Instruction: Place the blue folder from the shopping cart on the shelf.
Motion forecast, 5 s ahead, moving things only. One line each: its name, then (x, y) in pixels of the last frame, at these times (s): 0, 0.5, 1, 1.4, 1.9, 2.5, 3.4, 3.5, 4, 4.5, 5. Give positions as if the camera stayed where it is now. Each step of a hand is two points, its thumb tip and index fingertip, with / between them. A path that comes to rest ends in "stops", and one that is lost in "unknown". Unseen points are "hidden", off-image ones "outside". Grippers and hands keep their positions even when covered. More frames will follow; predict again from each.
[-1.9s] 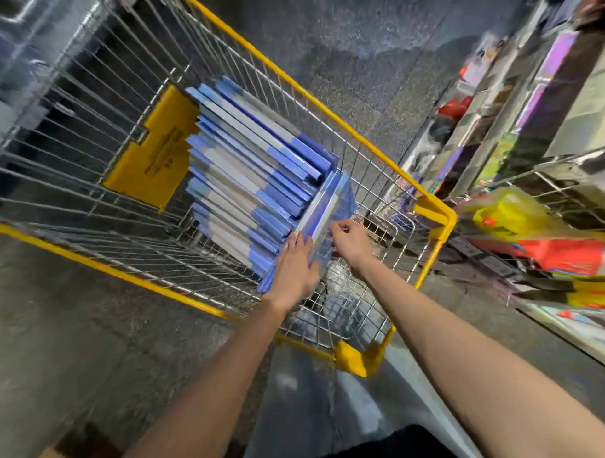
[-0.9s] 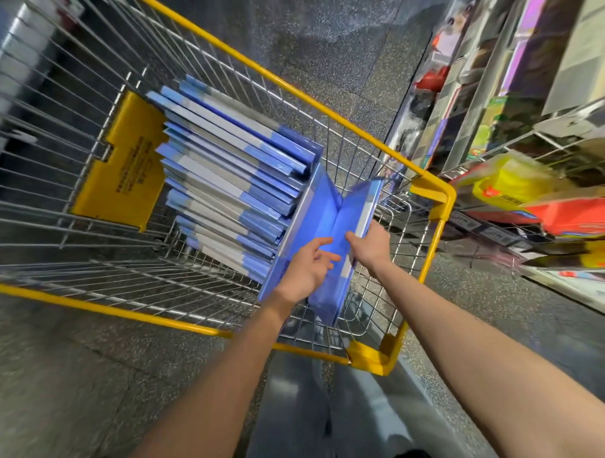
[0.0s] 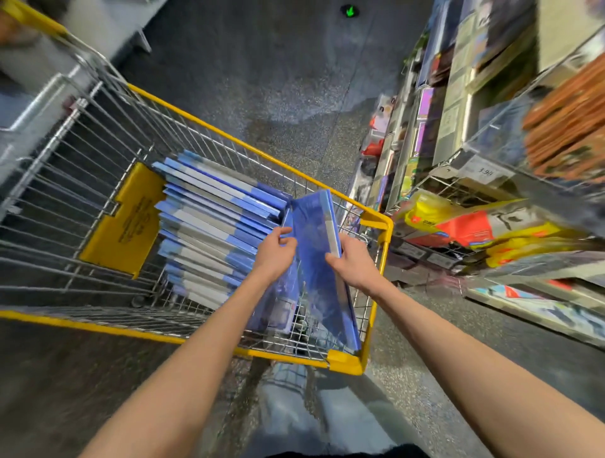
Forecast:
blue folders with white spine labels: (323, 264) (342, 226) (406, 207) hidden hidden hidden hidden hidden hidden hidden hidden
left hand: (293, 240)/(291, 232) (288, 167)/(279, 187) (271, 133)/(272, 167) outside unknown
right hand: (330, 256)/(328, 254) (358, 188)/(360, 194) (454, 151)/(451, 113) outside unknown

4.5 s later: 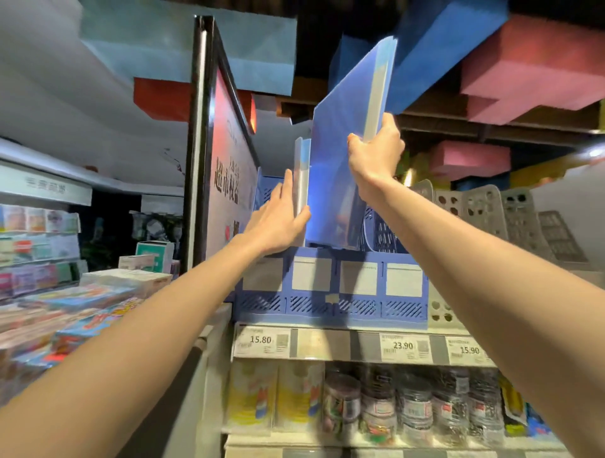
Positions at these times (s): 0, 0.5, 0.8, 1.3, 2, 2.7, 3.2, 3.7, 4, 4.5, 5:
blue folders with white spine labels: (348, 151) (335, 165) (326, 169) (319, 163) (320, 167) (323, 166) (325, 197) (332, 192) (332, 192) (332, 192) hidden
left hand: (308, 206)/(289, 168) (311, 207)/(292, 185) (311, 207)/(293, 186) (323, 210)/(292, 186) (330, 230)/(303, 191) (328, 235)/(301, 193) (327, 225)/(302, 191) (299, 204)/(294, 199) (297, 216)/(294, 213) outside unknown
right hand: (357, 137)/(365, 125) (339, 146)/(341, 148) (335, 145)/(333, 144) (318, 142)/(315, 149) (325, 164)/(308, 173) (319, 204)/(321, 178) (320, 205)/(326, 187) (344, 202)/(341, 215) (335, 193)/(330, 205) outside unknown

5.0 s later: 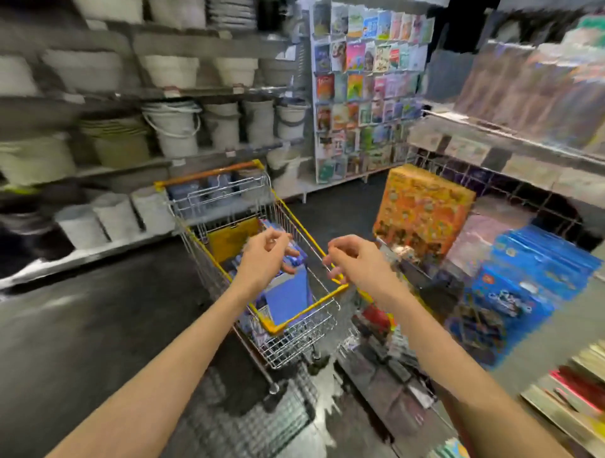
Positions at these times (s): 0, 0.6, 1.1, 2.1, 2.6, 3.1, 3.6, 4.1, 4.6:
blue folder with white spine label: (286, 295) (286, 295) (286, 295) (290, 311) (289, 304) (293, 288) (303, 268) (289, 232) (291, 229)
blue folder with white spine label: hidden (275, 248) (275, 248) (275, 248) (275, 247) (275, 244) (266, 231) (283, 221) (284, 226)
left hand: (287, 236)/(291, 244) (277, 265)/(276, 266) (263, 275)/(261, 272) (279, 250)/(276, 250) (280, 240)/(275, 250) (276, 236)/(272, 245) (266, 224)/(257, 225) (275, 222)/(265, 227) (278, 222)/(272, 232)
right hand: (332, 251)/(329, 248) (299, 269)/(297, 270) (288, 272)/(286, 278) (294, 291)/(297, 296) (293, 287)/(295, 290) (296, 271)/(297, 272) (302, 243)/(308, 247) (285, 212)/(283, 220) (286, 210)/(282, 211)

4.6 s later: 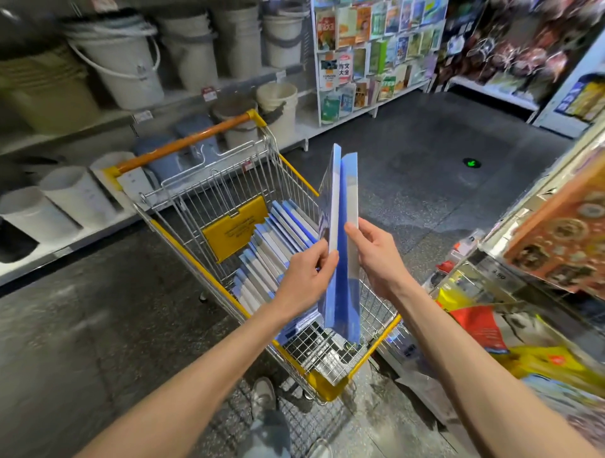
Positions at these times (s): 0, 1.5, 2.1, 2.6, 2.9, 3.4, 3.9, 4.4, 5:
blue folder with white spine label: (350, 247) outside hidden hidden hidden hidden hidden hidden hidden
blue folder with white spine label: (331, 236) outside hidden hidden hidden hidden hidden hidden hidden
left hand: (336, 251)/(326, 268) outside unknown

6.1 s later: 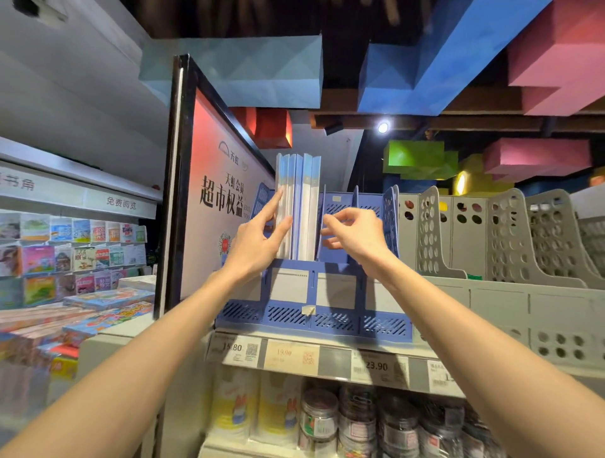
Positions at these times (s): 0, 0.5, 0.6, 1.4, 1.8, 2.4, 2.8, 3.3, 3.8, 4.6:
left hand: (293, 217)/(282, 184) (232, 263)/(241, 280) (181, 302)/(190, 316) unknown
right hand: (327, 216)/(326, 225) (263, 262)/(258, 267) (218, 291)/(212, 297) unknown

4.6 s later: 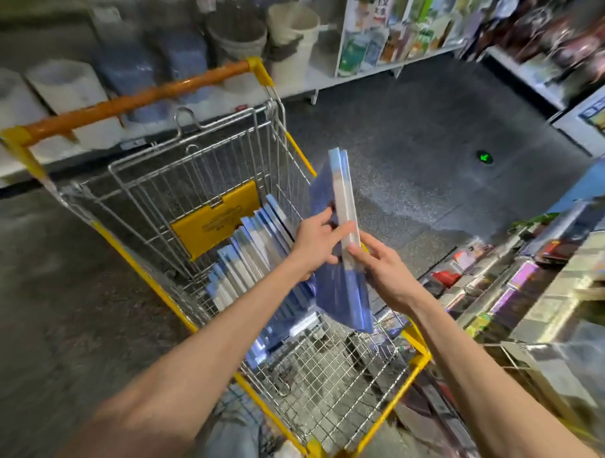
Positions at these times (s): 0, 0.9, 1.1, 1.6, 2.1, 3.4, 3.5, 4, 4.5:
pair of blue folders with white spine labels: (340, 241) (370, 249) (387, 244) (442, 238) outside hidden hidden hidden hidden
left hand: (354, 225)/(344, 208) (390, 237)/(372, 214) (390, 197)/(396, 216) (446, 169)/(437, 172) outside/(554, 173) unknown
right hand: (348, 249)/(341, 231) (391, 269)/(383, 244) (382, 278)/(392, 229) (498, 296)/(517, 249) unknown

